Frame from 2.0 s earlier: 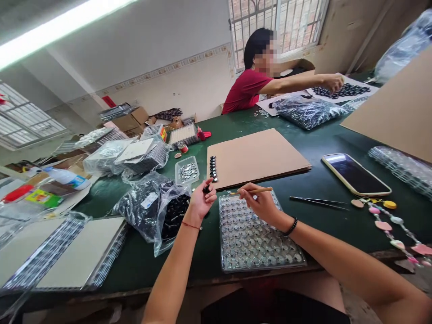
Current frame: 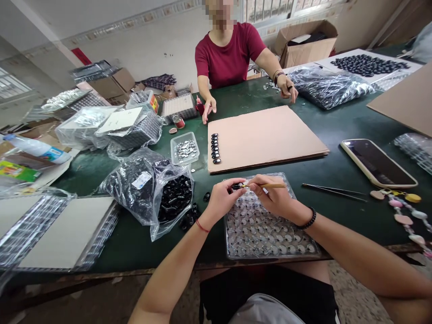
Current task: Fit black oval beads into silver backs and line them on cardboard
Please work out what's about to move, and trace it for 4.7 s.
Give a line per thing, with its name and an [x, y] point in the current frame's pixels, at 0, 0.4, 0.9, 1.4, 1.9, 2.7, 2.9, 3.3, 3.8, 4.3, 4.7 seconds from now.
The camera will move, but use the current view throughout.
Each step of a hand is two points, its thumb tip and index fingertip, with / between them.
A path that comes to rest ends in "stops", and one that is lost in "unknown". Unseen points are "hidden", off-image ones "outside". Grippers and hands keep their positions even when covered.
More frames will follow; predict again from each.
wooden picker stick with yellow tip: [266, 185] [267, 187] [278, 159] [328, 128] [324, 127] [330, 124] [326, 126] [323, 130] [321, 133] [313, 126] [221, 146]
left hand: [247, 190]/[246, 182] [245, 188]/[245, 182] [232, 176]/[233, 175] [207, 165]/[206, 162] [205, 156]/[205, 156] [203, 154]/[203, 154] [202, 157]/[204, 156] [206, 162]/[206, 162] [211, 164]/[210, 164] [209, 168]/[210, 163] [226, 193]/[235, 191]
right hand: [251, 186]/[251, 190] [251, 187]/[250, 191] [273, 152]/[270, 167] [322, 132]/[320, 133] [315, 135]/[315, 133] [319, 133]/[319, 130] [316, 134]/[317, 132] [314, 138]/[315, 135] [314, 141]/[314, 138] [308, 134]/[305, 132] [223, 149]/[222, 151]

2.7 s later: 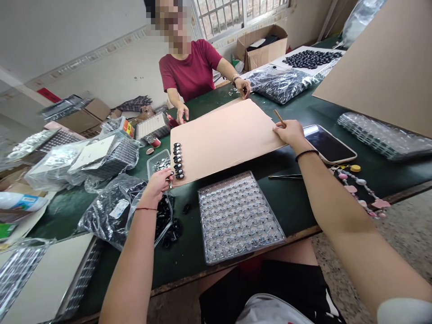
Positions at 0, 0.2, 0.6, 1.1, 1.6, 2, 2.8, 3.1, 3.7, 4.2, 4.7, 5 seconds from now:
wooden picker stick with yellow tip: [281, 121] [279, 122] [279, 126] [279, 129] [266, 126] [193, 160] [190, 153] [189, 157] [190, 159] [189, 157] [190, 162] [191, 163]
cardboard sheet with a row of beads: [225, 140] [226, 141] [228, 146] [233, 148] stops
left hand: [174, 171]/[175, 171] [174, 175]/[176, 173] [179, 178]/[180, 178] [185, 179]/[186, 179] [184, 183]/[185, 177] [197, 205]/[206, 201] [198, 211]/[206, 203] [201, 213]/[208, 205] stops
right hand: [275, 129]/[276, 127] [274, 131]/[275, 129] [273, 134]/[275, 132] [274, 137]/[276, 134] [264, 133]/[263, 131] [194, 162]/[195, 164] [190, 159]/[190, 158] [191, 161]/[190, 161] [191, 164]/[191, 164] [189, 161]/[190, 161] [189, 166]/[190, 166] [190, 168]/[193, 168]

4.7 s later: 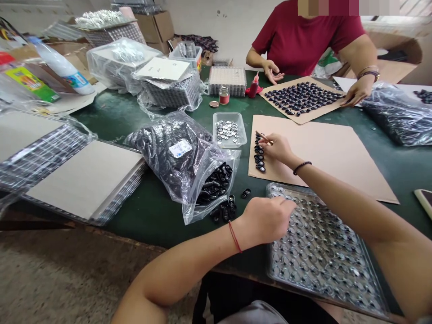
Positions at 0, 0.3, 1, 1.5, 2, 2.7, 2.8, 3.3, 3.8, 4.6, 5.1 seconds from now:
wooden picker stick with yellow tip: [265, 139] [265, 141] [264, 142] [265, 148] [264, 154] [265, 157] [263, 157] [263, 162] [263, 161] [270, 155] [306, 193]
left hand: [289, 214]/[292, 211] [289, 213]/[294, 209] [289, 214]/[292, 210] [289, 215]/[293, 210] [288, 215]/[291, 213] [288, 215]/[291, 211] [287, 215]/[291, 210] [288, 214]/[291, 211] [292, 212]/[296, 209] [298, 208]/[302, 207] [305, 206]/[295, 195]
right hand: [262, 143]/[259, 143] [261, 145]/[262, 147] [261, 144]/[264, 149] [262, 150]/[263, 153] [261, 155]/[261, 158] [262, 160]/[260, 163] [262, 160]/[260, 163] [262, 165]/[261, 168] [264, 164]/[262, 167] [272, 156]/[273, 161] [302, 202]/[299, 211]

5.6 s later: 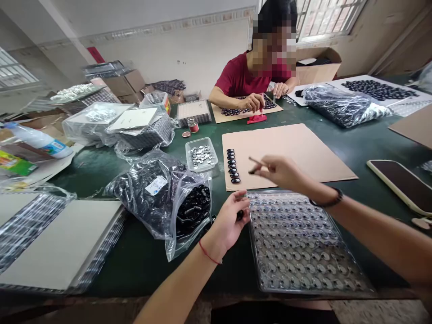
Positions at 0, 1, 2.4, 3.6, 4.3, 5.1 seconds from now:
wooden picker stick with yellow tip: [261, 164] [234, 163] [228, 136] [299, 185] [307, 205] [309, 199]
black oval bead: [252, 172] [233, 176] [228, 145] stops
black oval bead: [240, 214] [257, 210] [253, 207] hidden hidden hidden
left hand: [252, 205]/[247, 192] [264, 212]/[265, 206] [262, 208]/[262, 205] [273, 194]/[262, 199] [268, 191]/[264, 202] [274, 201]/[269, 198]
right hand: [253, 172]/[252, 172] [232, 169]/[233, 169] [229, 143]/[229, 143] [289, 189]/[283, 194] [294, 204]/[285, 204] [296, 200]/[287, 202]

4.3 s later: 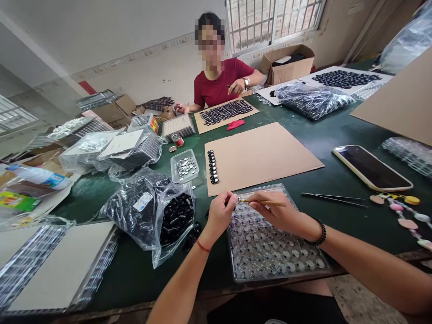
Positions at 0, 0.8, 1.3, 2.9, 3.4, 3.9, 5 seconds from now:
wooden picker stick with yellow tip: [264, 202] [266, 197] [265, 194] hidden [314, 161] [280, 158] [276, 202]
black oval bead: hidden hidden hidden hidden hidden [211, 181] [245, 206]
left hand: [235, 195]/[234, 205] [242, 202]/[241, 200] [234, 195]/[233, 205] unknown

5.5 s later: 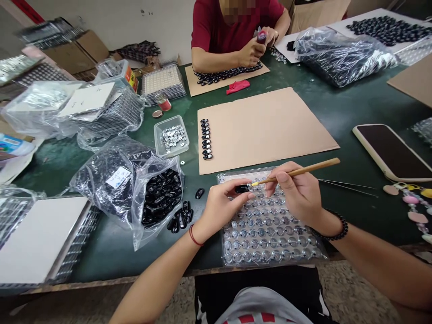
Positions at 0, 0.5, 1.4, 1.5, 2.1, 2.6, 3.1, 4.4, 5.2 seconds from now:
wooden picker stick with yellow tip: [296, 172] [282, 164] [295, 169] [289, 193] [273, 200] [273, 205] [262, 178] stops
black oval bead: [242, 188] [243, 192] [241, 194] [244, 199] [240, 195] [239, 194] [241, 197] [244, 187] [244, 189]
left hand: [253, 195]/[251, 184] [255, 197]/[253, 188] [250, 201]/[254, 194] [250, 201]/[253, 193] [249, 200]/[250, 187] [248, 197]/[250, 189] [252, 201]/[254, 187] [242, 195]/[239, 194] [244, 197]/[238, 197]
right hand: [278, 175]/[271, 180] [278, 157]/[273, 169] [280, 172]/[270, 178] [269, 192]/[261, 196] [259, 200]/[255, 203] [257, 206]/[253, 208] [247, 194]/[246, 188] [251, 188]/[247, 185] [249, 189]/[245, 185]

